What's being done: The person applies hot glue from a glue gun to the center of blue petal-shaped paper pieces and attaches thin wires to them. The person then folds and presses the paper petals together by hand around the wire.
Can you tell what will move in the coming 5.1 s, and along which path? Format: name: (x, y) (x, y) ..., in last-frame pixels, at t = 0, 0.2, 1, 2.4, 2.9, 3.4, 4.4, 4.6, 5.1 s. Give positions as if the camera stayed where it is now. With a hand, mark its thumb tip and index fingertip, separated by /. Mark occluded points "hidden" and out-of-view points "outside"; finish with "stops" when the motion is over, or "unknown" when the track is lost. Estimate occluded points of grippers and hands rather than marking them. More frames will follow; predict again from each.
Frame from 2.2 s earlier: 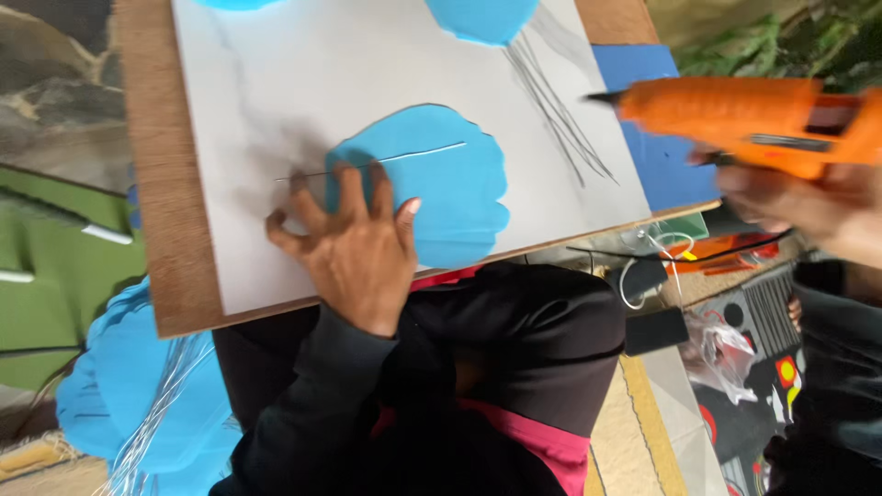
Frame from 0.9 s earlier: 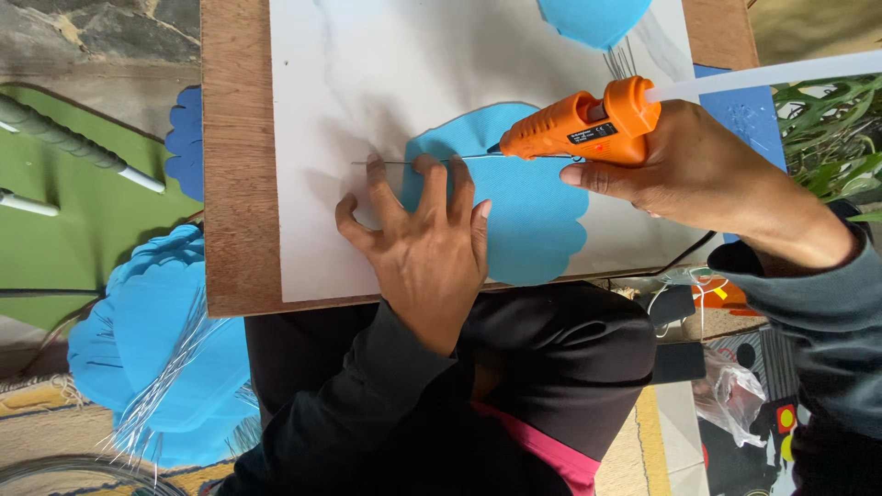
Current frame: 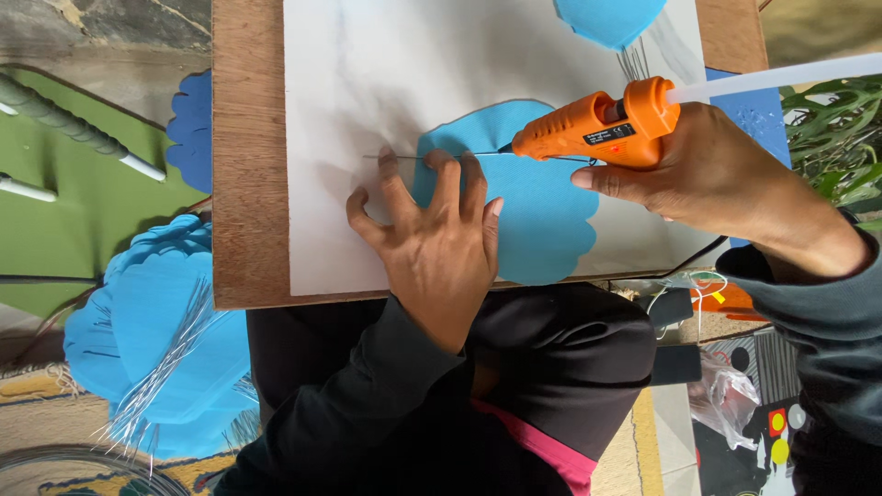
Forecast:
orange hot glue gun: (602, 127) (605, 125) (612, 128) (630, 133) (637, 132) (642, 133) stops
right hand: (575, 181)/(579, 154) (576, 180)/(583, 158) (585, 181)/(603, 172) (603, 185)/(613, 154) (609, 186)/(606, 144) (615, 183)/(618, 145) (625, 184)/(638, 145) (618, 186)/(615, 138) (622, 184)/(631, 142)

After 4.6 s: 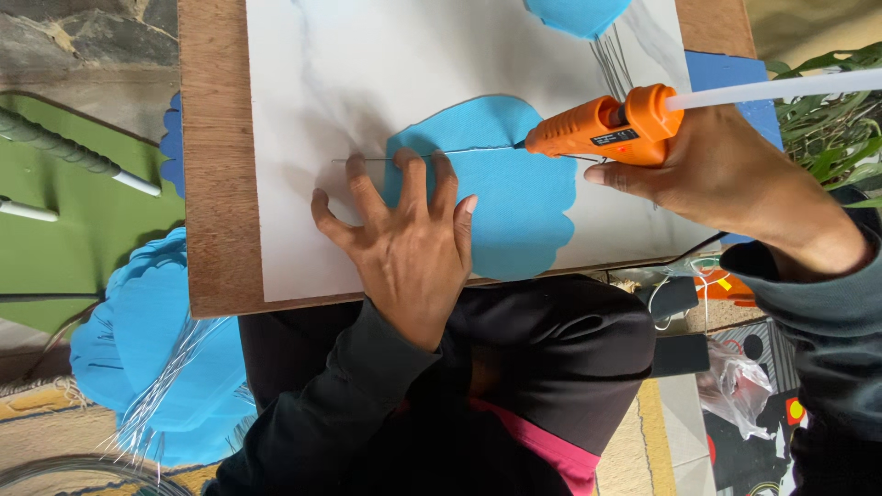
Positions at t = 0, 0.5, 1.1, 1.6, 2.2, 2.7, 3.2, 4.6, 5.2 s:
orange hot glue gun: (609, 127) (613, 125) (615, 125) (624, 123) (634, 119) (634, 120) (627, 121) (569, 121) (572, 119)
right hand: (587, 176)/(583, 128) (590, 174)/(599, 131) (593, 173)/(591, 128) (603, 170)/(619, 137) (611, 169)/(620, 138) (607, 173)/(639, 150) (602, 172)/(621, 142) (545, 175)/(553, 141) (544, 175)/(556, 137)

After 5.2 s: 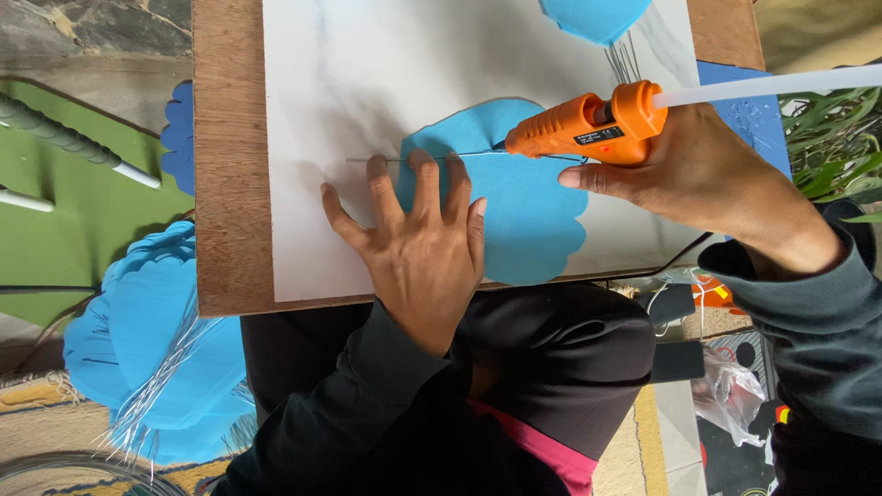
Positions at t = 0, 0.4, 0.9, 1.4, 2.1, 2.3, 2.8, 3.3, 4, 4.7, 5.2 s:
orange hot glue gun: (593, 125) (599, 127) (616, 125) (634, 125) (649, 126) (659, 120) (646, 124) (648, 127) (804, 203) (739, 188) (741, 188)
left hand: (477, 192)/(448, 163) (476, 194)/(448, 163) (478, 196)/(448, 164) (477, 194)/(449, 164) (478, 194)/(450, 162) (477, 191)/(450, 163) (479, 193)/(450, 163) (477, 194)/(449, 164) (492, 190)/(462, 163) (488, 194)/(471, 169) (500, 193)/(476, 169)
right hand: (562, 181)/(575, 143) (571, 181)/(575, 146) (587, 179)/(592, 136) (604, 177)/(619, 143) (621, 175)/(657, 154) (625, 173)/(641, 147) (617, 173)/(627, 147) (619, 178)/(622, 144) (817, 216)/(843, 201) (773, 222)/(781, 158) (843, 259)/(833, 245)

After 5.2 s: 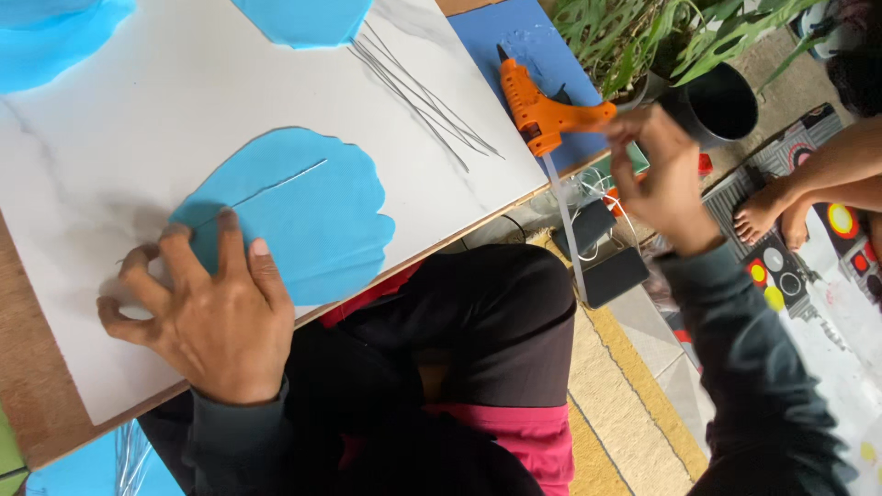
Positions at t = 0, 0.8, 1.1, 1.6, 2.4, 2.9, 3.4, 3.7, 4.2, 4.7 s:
blue paper petal with wire: (292, 218) (292, 218) (285, 225) (293, 233) (293, 245) (305, 244) stops
left hand: (245, 237)/(231, 221) (237, 248)/(198, 223) (247, 242)/(195, 223) (254, 240)/(199, 222) (230, 275)/(195, 210) (285, 254)/(265, 214) (291, 245)/(268, 207) (298, 242)/(278, 207) (289, 229)/(278, 205) (315, 231)/(287, 199)
right hand: (623, 141)/(605, 134) (260, 156)/(233, 143) (251, 169)/(218, 149) (278, 192)/(265, 177) (313, 176)/(259, 199) (311, 201)/(282, 201) (327, 206)/(287, 193) (325, 212)/(285, 194) (341, 211)/(296, 180) (347, 215)/(298, 182)

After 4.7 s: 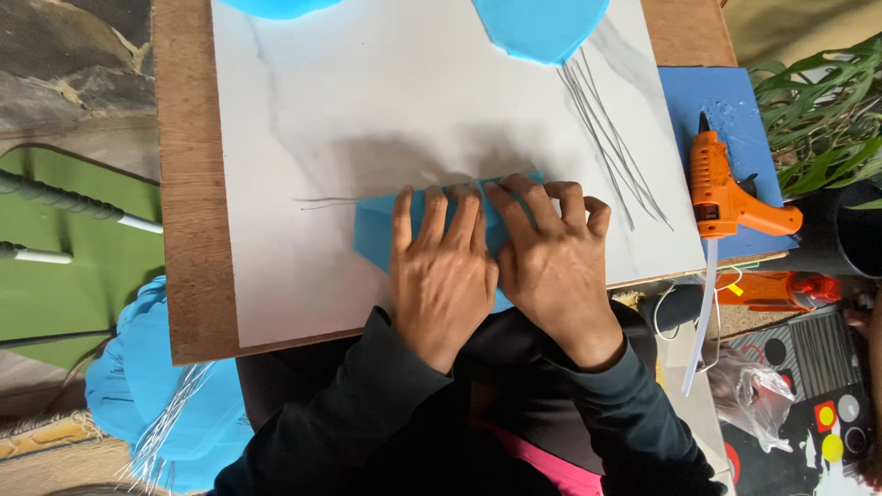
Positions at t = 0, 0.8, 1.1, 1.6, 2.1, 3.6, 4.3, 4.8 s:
blue paper petal with wire: (466, 242) (471, 247) (468, 251) (464, 247) (462, 250) (495, 281) (487, 259) (475, 254)
left hand: (484, 242)/(472, 203) (479, 261)/(472, 203) (476, 261)/(467, 211) (469, 263)/(464, 212) (460, 270)/(457, 221) (458, 249)/(481, 196) (475, 167)/(478, 163) (464, 169)/(477, 155)
right hand: (520, 238)/(490, 191) (537, 246)/(512, 210) (510, 229)/(474, 201) (500, 230)/(466, 196) (482, 240)/(457, 200) (528, 312)/(532, 277) (493, 331)/(507, 280) (452, 310)/(472, 250)

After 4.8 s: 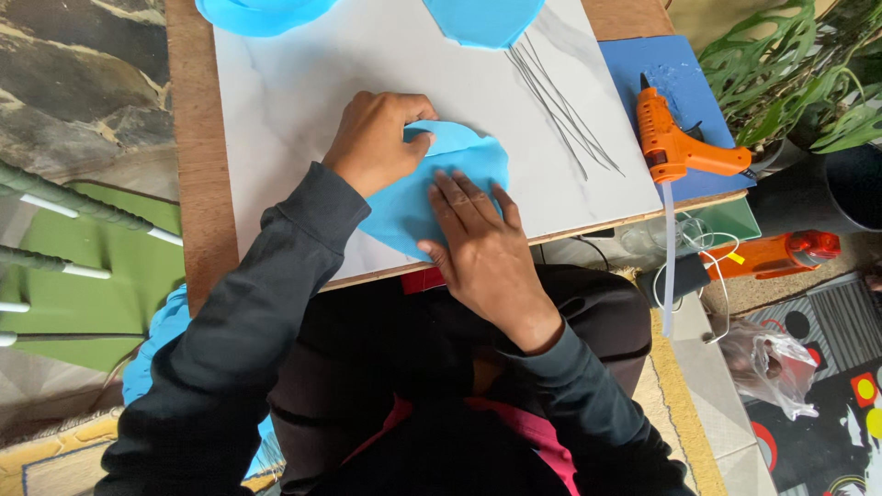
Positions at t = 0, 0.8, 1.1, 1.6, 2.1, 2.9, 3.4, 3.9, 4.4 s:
orange hot glue gun: (668, 142) (668, 142) (668, 139) (685, 134) (725, 157) (563, 153) (555, 153) (600, 171) (584, 186)
blue paper petal with wire: (427, 190) (437, 194) (444, 196) (446, 197) (446, 199) (443, 200) (444, 200) (431, 199) (436, 194)
left hand: (424, 134)/(434, 121) (452, 152)/(452, 139) (453, 142)/(457, 131) (459, 138)/(453, 133) (453, 143)/(458, 149) (461, 161)/(460, 136) (456, 157)/(457, 134) (413, 159)/(410, 106) (402, 153)/(412, 120)
right hand: (414, 242)/(429, 193) (698, 199)/(701, 140) (714, 179)/(694, 118) (709, 167)/(708, 119) (701, 174)/(714, 175) (541, 186)/(554, 173) (528, 182)/(553, 176) (566, 201)/(590, 190) (547, 216)/(574, 206)

